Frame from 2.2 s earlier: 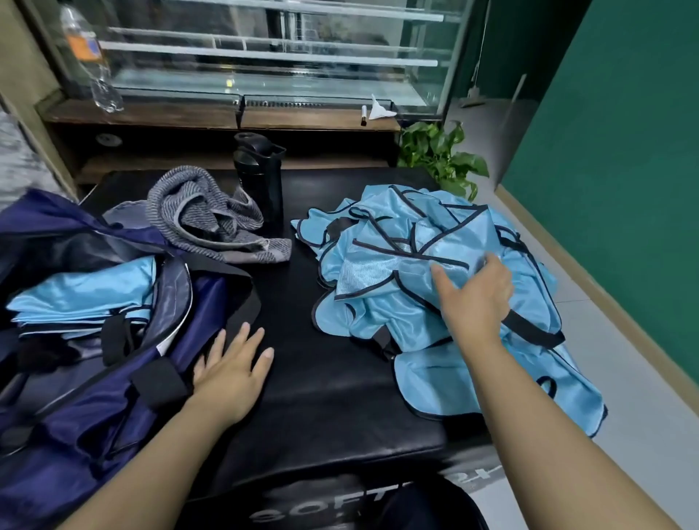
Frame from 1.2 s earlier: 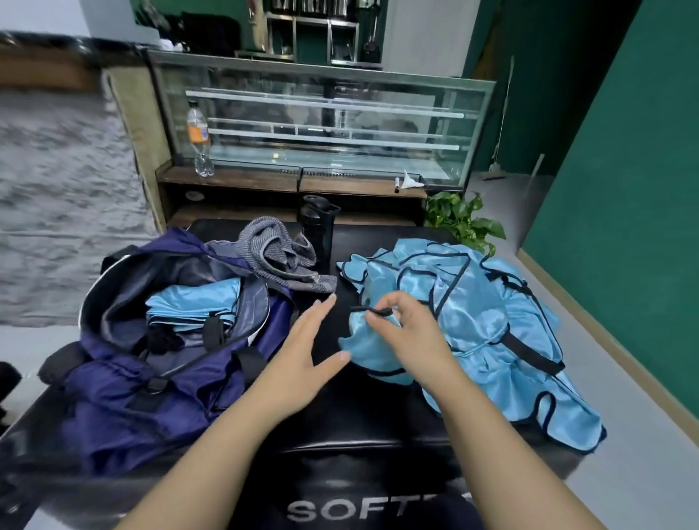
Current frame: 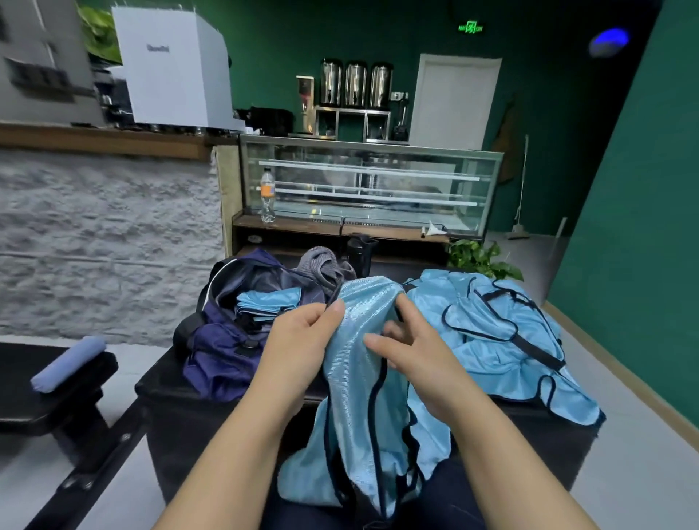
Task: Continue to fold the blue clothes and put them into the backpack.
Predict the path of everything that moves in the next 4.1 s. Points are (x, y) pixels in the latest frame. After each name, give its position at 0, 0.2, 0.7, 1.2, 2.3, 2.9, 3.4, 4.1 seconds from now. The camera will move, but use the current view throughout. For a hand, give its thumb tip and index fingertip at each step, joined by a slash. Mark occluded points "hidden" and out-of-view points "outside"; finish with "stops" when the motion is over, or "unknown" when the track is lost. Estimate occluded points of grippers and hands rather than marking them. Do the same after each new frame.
light blue sports bib with black trim: (360, 399) (369, 408) (387, 447) (406, 460) (405, 495) (409, 502) (430, 496) (397, 496)
left hand: (348, 296)/(336, 330) (351, 304)/(358, 327) (368, 342)/(385, 352) (376, 405)/(402, 324) (375, 376)/(402, 361) (399, 346)/(384, 387) (442, 445)/(454, 402) (352, 371)/(372, 369)
right hand: (359, 339)/(370, 291) (382, 349)/(389, 287) (438, 377)/(445, 297) (471, 367)/(484, 333) (455, 374)/(456, 337) (462, 338)/(454, 355) (488, 328)/(475, 340) (433, 363)/(455, 358)

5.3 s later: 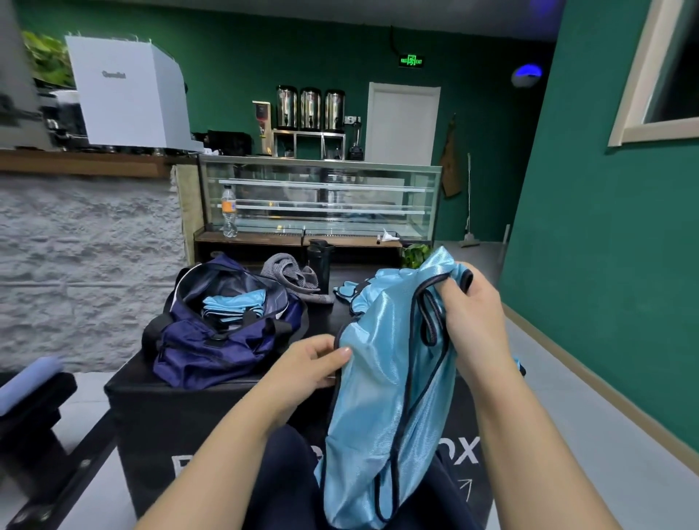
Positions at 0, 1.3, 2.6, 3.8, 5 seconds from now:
light blue sports bib with black trim: (384, 388) (358, 388) (362, 399) (368, 392) (360, 252)
left hand: (352, 350)/(356, 359) (336, 298)/(327, 280) (367, 300)/(358, 319) (364, 299)/(352, 316) (374, 5)/outside
right hand: (436, 273)/(426, 274) (375, 298)/(375, 285) (371, 282)/(363, 302) (392, 278)/(379, 276) (440, 27)/(438, 12)

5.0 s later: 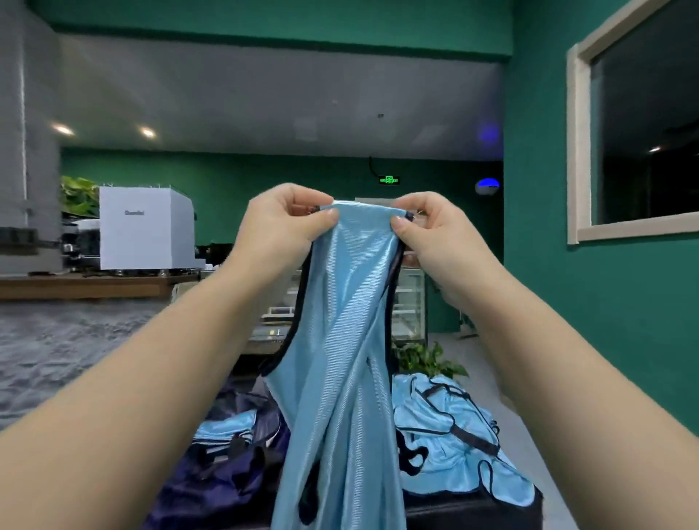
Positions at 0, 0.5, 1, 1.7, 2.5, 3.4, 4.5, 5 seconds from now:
light blue sports bib with black trim: (341, 393) (339, 398) (327, 400) (344, 386) (368, 400) (388, 367) (370, 419) (364, 448)
left hand: (340, 210)/(334, 205) (344, 237)/(323, 235) (345, 217)/(308, 226) (352, 288)/(356, 279) (334, 379)/(299, 372) (337, 265)/(314, 273) (312, 336)/(316, 340) (316, 382)/(335, 384)
right hand: (390, 215)/(386, 208) (396, 235)/(371, 232) (345, 219)/(361, 235) (348, 199)/(344, 213) (411, 225)/(406, 238) (462, 151)/(457, 167) (421, 241)/(418, 251) (413, 289)/(410, 299)

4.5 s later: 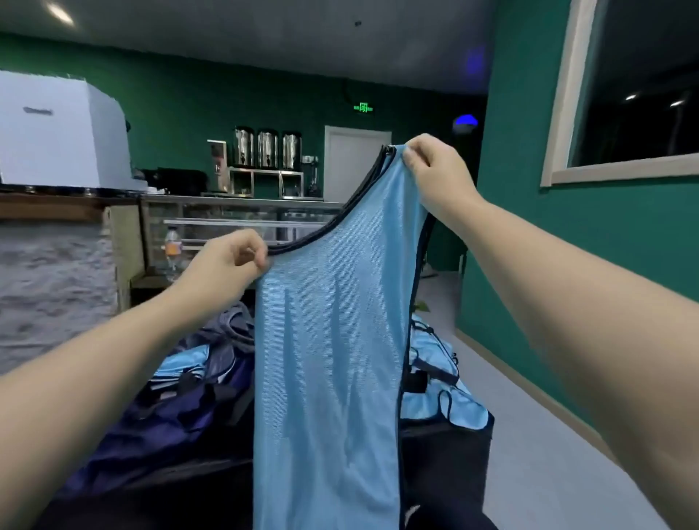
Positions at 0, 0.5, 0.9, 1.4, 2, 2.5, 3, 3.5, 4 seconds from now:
light blue sports bib with black trim: (333, 361) (326, 390) (321, 392) (303, 369) (305, 400) (296, 417) (301, 429) (302, 436) (306, 415)
left hand: (264, 264)/(267, 268) (270, 318)/(292, 321) (266, 338)/(287, 334) (265, 332)/(275, 327) (260, 372)/(273, 367) (261, 373)/(271, 365) (266, 370)/(272, 363) (272, 379)/(253, 376) (271, 338)/(271, 344)
right hand: (408, 147)/(403, 161) (392, 212)/(387, 223) (359, 239)/(358, 249) (322, 263)/(325, 270) (319, 305)/(318, 309) (311, 398)/(301, 391) (316, 373)/(329, 372) (326, 379)/(337, 378) (334, 347)/(337, 348)

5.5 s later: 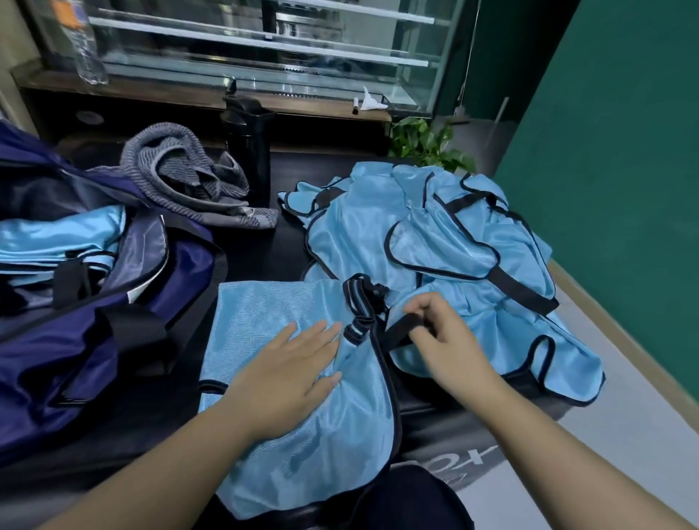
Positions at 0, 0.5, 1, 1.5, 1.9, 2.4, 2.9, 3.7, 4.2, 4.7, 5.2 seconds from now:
light blue sports bib with black trim: (306, 391) (297, 397) (295, 398) (292, 396) (298, 397) (289, 398) (294, 397) (293, 398) (300, 397) (303, 396) (305, 394)
left hand: (343, 370)/(345, 329) (342, 371)/(342, 306) (309, 353)/(324, 346) (299, 349)/(328, 316) (327, 368)/(329, 319) (318, 360)/(328, 319) (327, 351)/(318, 355) (323, 355)/(319, 367) (338, 364)/(325, 295) (342, 390)/(340, 328) (281, 386)/(315, 339)
right hand: (408, 325)/(401, 314) (353, 385)/(317, 357) (337, 368)/(335, 337) (343, 371)/(329, 322) (389, 351)/(378, 347) (315, 393)/(319, 329) (331, 345)/(343, 367) (345, 362)/(362, 357) (406, 351)/(418, 347) (428, 339)/(429, 329) (349, 389)/(336, 353)

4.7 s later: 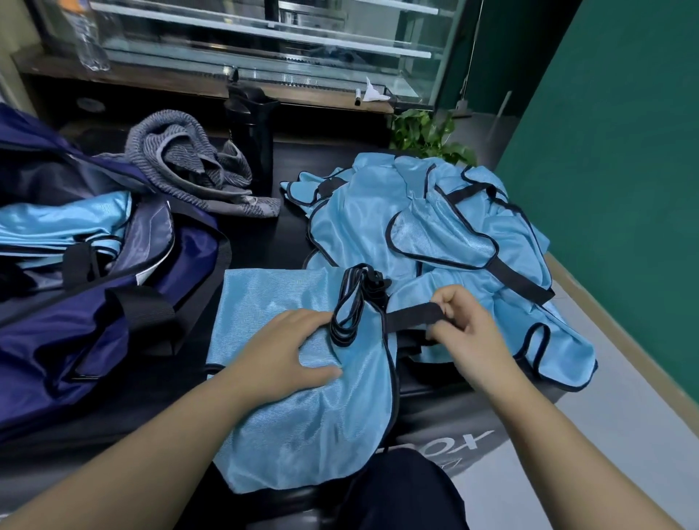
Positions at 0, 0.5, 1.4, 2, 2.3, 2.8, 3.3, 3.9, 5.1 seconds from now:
light blue sports bib with black trim: (306, 377) (308, 376) (277, 390) (289, 380) (293, 376) (295, 366) (294, 312) (286, 368) (298, 375)
left hand: (344, 372)/(342, 313) (285, 368)/(317, 324) (186, 358)/(181, 378) (294, 335)/(295, 323) (248, 288)/(248, 266) (248, 267)/(235, 266) (232, 203)/(223, 207) (164, 417)/(196, 416) (233, 417)/(233, 433)
right hand: (427, 325)/(428, 314) (351, 372)/(338, 338) (354, 353)/(348, 343) (334, 333)/(350, 341) (334, 276)/(327, 260) (348, 280)/(356, 275) (358, 231)/(369, 224) (356, 429)/(356, 387) (372, 367)/(339, 340)

